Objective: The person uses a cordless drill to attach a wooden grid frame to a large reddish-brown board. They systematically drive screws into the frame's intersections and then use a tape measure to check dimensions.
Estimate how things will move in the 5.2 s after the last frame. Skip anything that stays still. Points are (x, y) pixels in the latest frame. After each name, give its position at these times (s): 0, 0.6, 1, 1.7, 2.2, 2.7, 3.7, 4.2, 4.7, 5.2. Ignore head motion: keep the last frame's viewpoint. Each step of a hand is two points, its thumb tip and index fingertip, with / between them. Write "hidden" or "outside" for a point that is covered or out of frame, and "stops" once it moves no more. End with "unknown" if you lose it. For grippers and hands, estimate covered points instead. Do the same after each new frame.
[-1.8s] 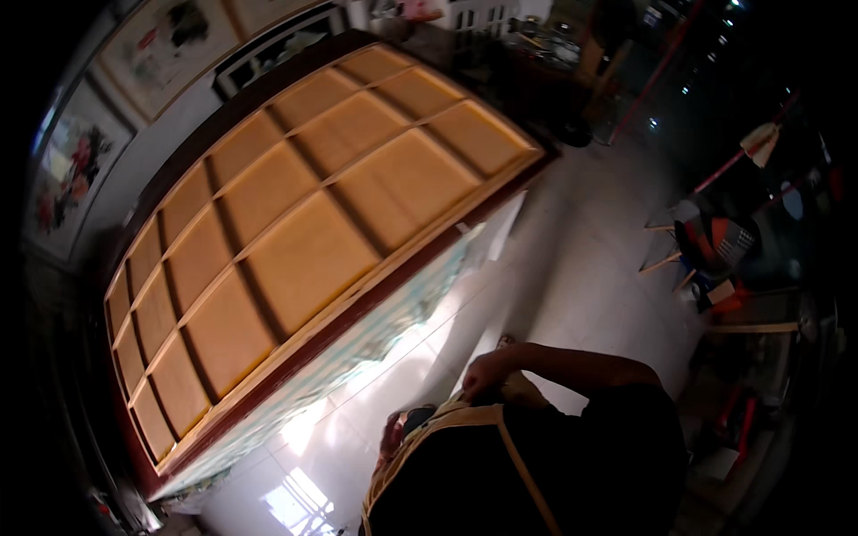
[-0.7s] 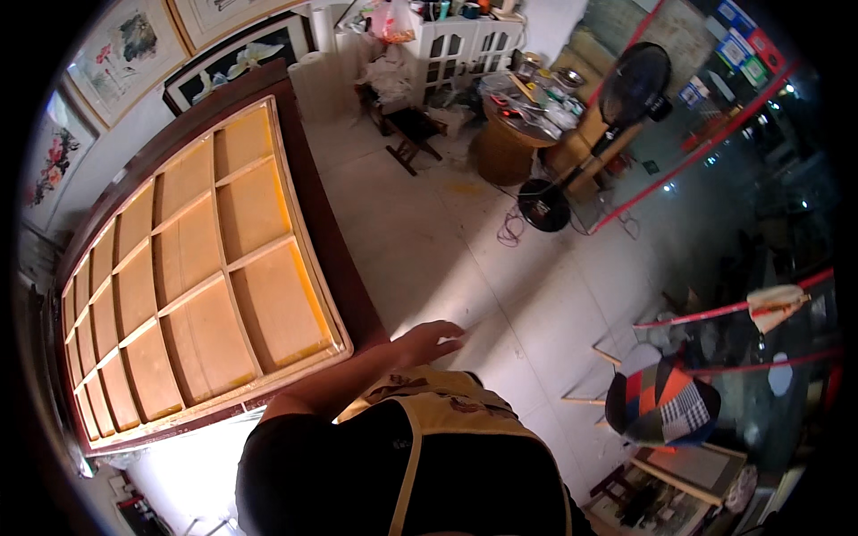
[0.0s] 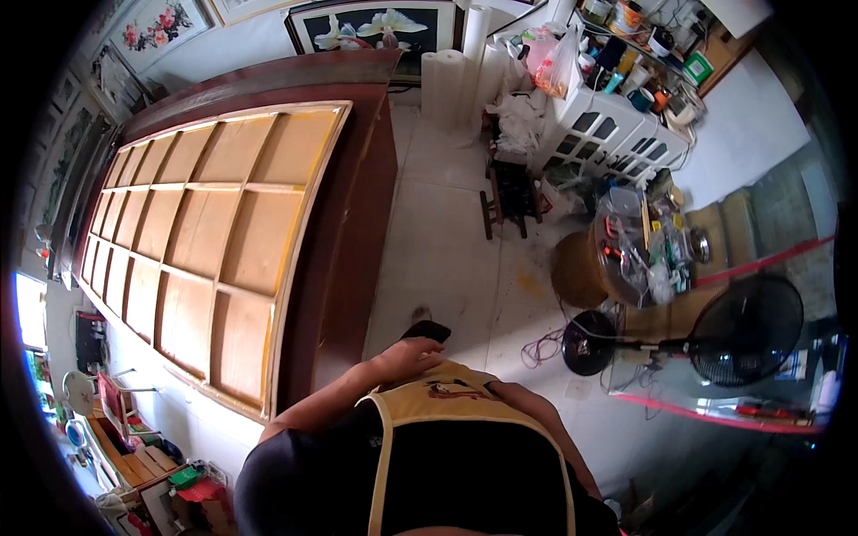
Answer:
left hand: (439, 360)/(441, 347) (436, 129)/(438, 118) (389, 63)/(374, 56) (351, 59)/(330, 54) (354, 61)/(332, 60) (358, 81)/(341, 80) (184, 91)/(175, 100) (144, 118)/(136, 123) (139, 129)/(132, 137) (141, 125)/(134, 135)
right hand: (489, 396)/(483, 392) (515, 173)/(506, 185) (501, 74)/(496, 82) (382, 46)/(386, 53) (327, 48)/(331, 53) (288, 68)/(292, 72) (208, 87)/(209, 89) (171, 101)/(173, 104) (141, 138)/(144, 138) (144, 153)/(145, 152)

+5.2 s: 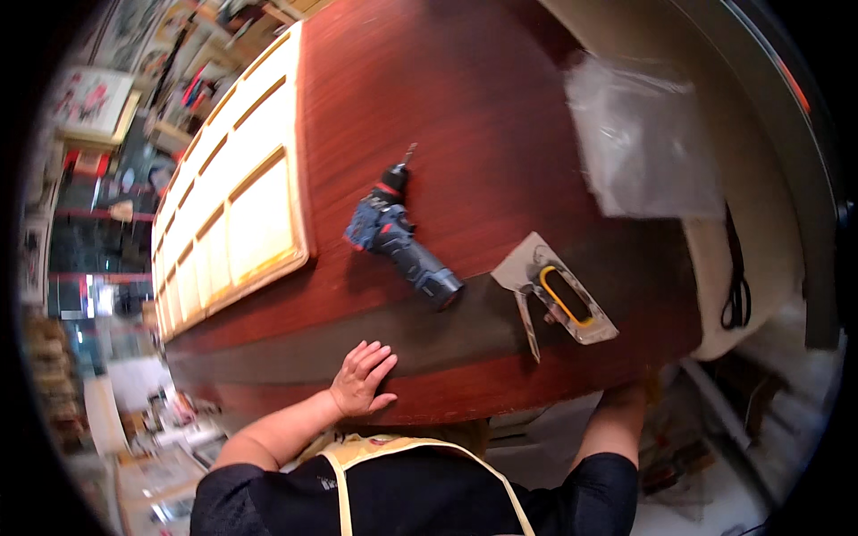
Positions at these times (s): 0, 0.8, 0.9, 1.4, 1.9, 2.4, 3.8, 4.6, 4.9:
large framed painting with wooden grid back: (208, 208) (208, 208) (208, 208) (208, 208) (180, 239) (187, 214) (136, 171) (138, 163) (124, 180)
yellow tape measure: hidden (470, 424) (333, 419) (223, 400) (226, 356) (222, 318) (90, 262) (86, 243) (91, 239)
left hand: (394, 396)/(394, 359) (331, 428)/(333, 374) (281, 442)/(285, 386) (215, 403)/(223, 378) (212, 344)/(218, 334) (212, 307)/(219, 305) (78, 261)/(80, 257) (78, 246)/(81, 240) (80, 241)/(84, 233)
right hand: (643, 311)/(651, 311) (469, 447)/(490, 424) (335, 432)/(339, 408) (238, 387)/(223, 369) (244, 297)/(234, 276) (255, 290)/(250, 276) (70, 203)/(64, 194) (72, 162)/(65, 152) (76, 150)/(67, 143)

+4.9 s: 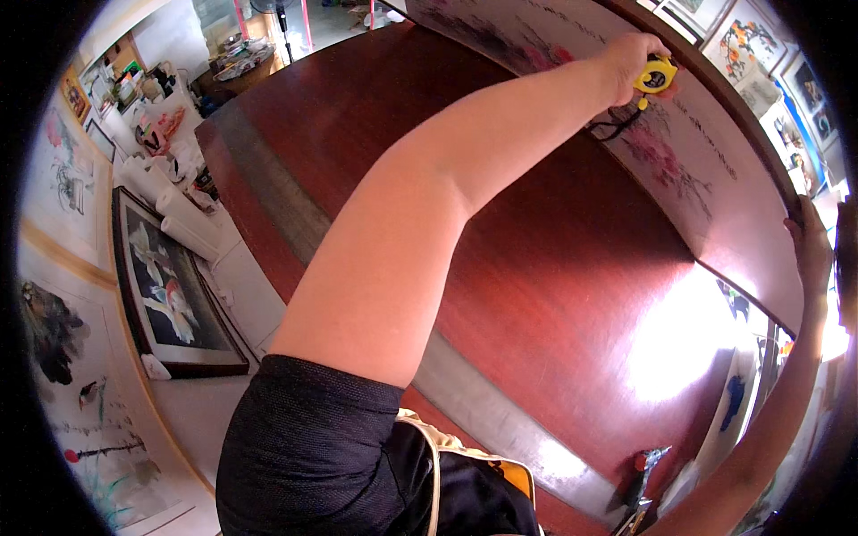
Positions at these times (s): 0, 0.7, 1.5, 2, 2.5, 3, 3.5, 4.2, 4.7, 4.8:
large framed painting with wooden grid back: (590, 47) (613, 97) (636, 104) (619, 115) (567, 160) (554, 163) (542, 169) stops
yellow tape measure: (654, 76) (600, 74) (613, 96) (570, 130) (451, 284) (447, 293) (492, 367) (441, 371) (416, 269) (416, 264)
left hand: (664, 50)/(668, 63) (613, 47)/(622, 60) (626, 73)/(646, 80) (587, 98)/(607, 103) (464, 262)/(469, 274) (460, 274)/(459, 280) (520, 352)/(514, 343) (459, 371)/(460, 368) (442, 270)/(425, 269) (442, 264)/(425, 262)
right hand: (797, 223)/(806, 199) (778, 233)/(788, 227) (774, 270)/(784, 261) (744, 300)/(758, 289) (602, 381)/(613, 367) (570, 373)/(577, 364) (520, 374)/(522, 372) (569, 425)/(572, 423) (640, 436)/(641, 439) (638, 433)/(638, 437)

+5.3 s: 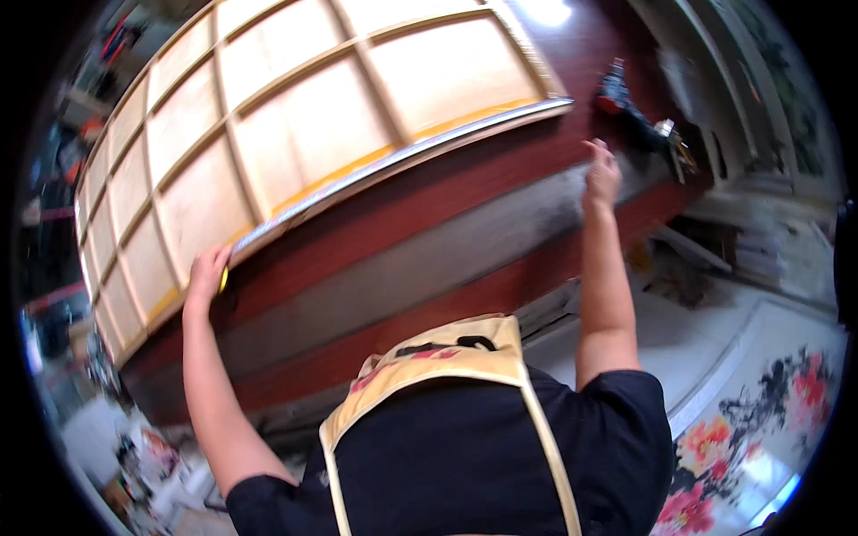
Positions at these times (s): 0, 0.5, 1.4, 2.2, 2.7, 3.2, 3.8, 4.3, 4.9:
yellow tape measure: (223, 279) (228, 269) (241, 264) (247, 255) (234, 270) (232, 274) stops
thin dark pen: (593, 146) (541, 254) (302, 204) (312, 206) (318, 207) (300, 220) stops
left hand: (229, 247)/(226, 260) (235, 243)/(233, 249) (242, 241)/(242, 244) (248, 237)/(246, 238) (242, 246)/(241, 248) (238, 248)/(238, 250) stops
right hand: (603, 145)/(590, 145) (570, 238)/(535, 242) (290, 206)/(292, 206) (297, 202)/(301, 205) (307, 212)/(315, 206) (288, 224)/(294, 217) stops

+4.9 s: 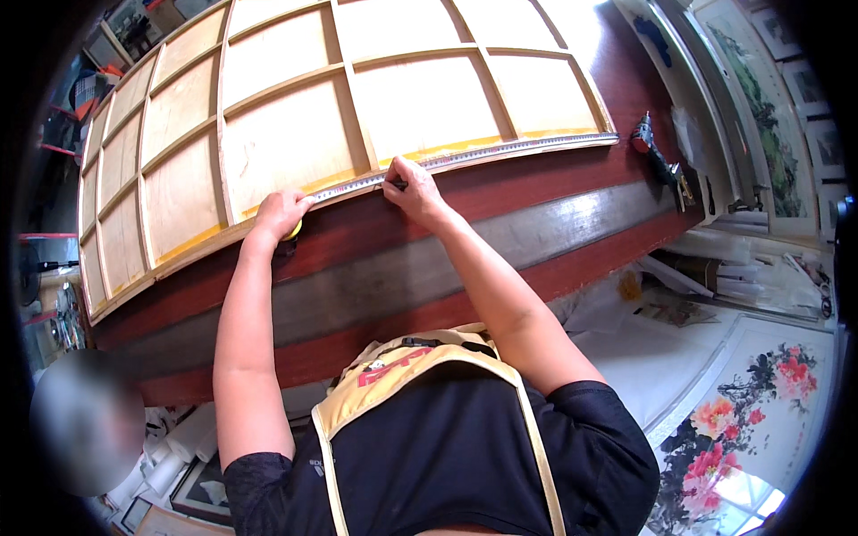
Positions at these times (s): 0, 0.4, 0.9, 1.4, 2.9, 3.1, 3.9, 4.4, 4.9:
yellow tape measure: (292, 230) (297, 227) (299, 227) (298, 227) (309, 221) (302, 224) (317, 241) (309, 402) (223, 454)
thin dark pen: (397, 184) (401, 182) (400, 183) (402, 183) (422, 190) (457, 251) (461, 284) hidden hidden
left hand: (312, 200)/(303, 208) (316, 199)/(308, 202) (316, 199)/(309, 203) (317, 200)/(311, 205) (321, 198)/(314, 203) (319, 197)/(311, 201) (338, 212)/(330, 220) (311, 377)/(318, 375) (201, 438)/(214, 437)
right hand: (385, 188)/(393, 179) (389, 186)/(398, 179) (390, 186)/(398, 179) (391, 186)/(399, 180) (425, 192)/(430, 193) (449, 250)/(455, 247) (472, 255)/(456, 258) (408, 207)/(403, 218) (167, 421)/(173, 416)

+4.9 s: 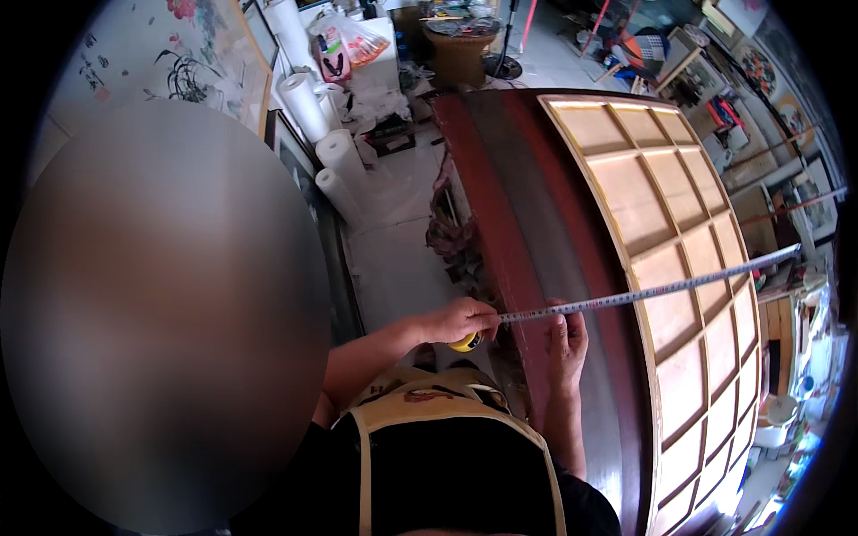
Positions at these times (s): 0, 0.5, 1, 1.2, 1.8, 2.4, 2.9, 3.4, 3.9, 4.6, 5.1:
yellow tape measure: (465, 340) (406, 182) (398, 95) (418, 73) (501, 52) (588, 40) (661, 72) (708, 109) (751, 172) (780, 268) (783, 365)
left hand: (497, 321)/(492, 336) (425, 162)/(424, 179) (417, 89)/(412, 99) (437, 70)/(432, 77) (515, 57)/(507, 59) (599, 45)/(592, 47) (666, 79)/(666, 82) (715, 118)/(710, 117) (752, 179)/(750, 177) (778, 276)/(777, 274) (781, 366)/(780, 367)
right hand: (562, 311)/(551, 307) (490, 172)/(482, 180) (487, 72)/(480, 77) (502, 64)/(494, 68) (556, 72)/(550, 70) (635, 52)/(632, 52) (690, 93)/(686, 92) (735, 129)/(732, 131) (756, 184)/(756, 185) (779, 291)/(777, 291) (764, 310)/(761, 312)

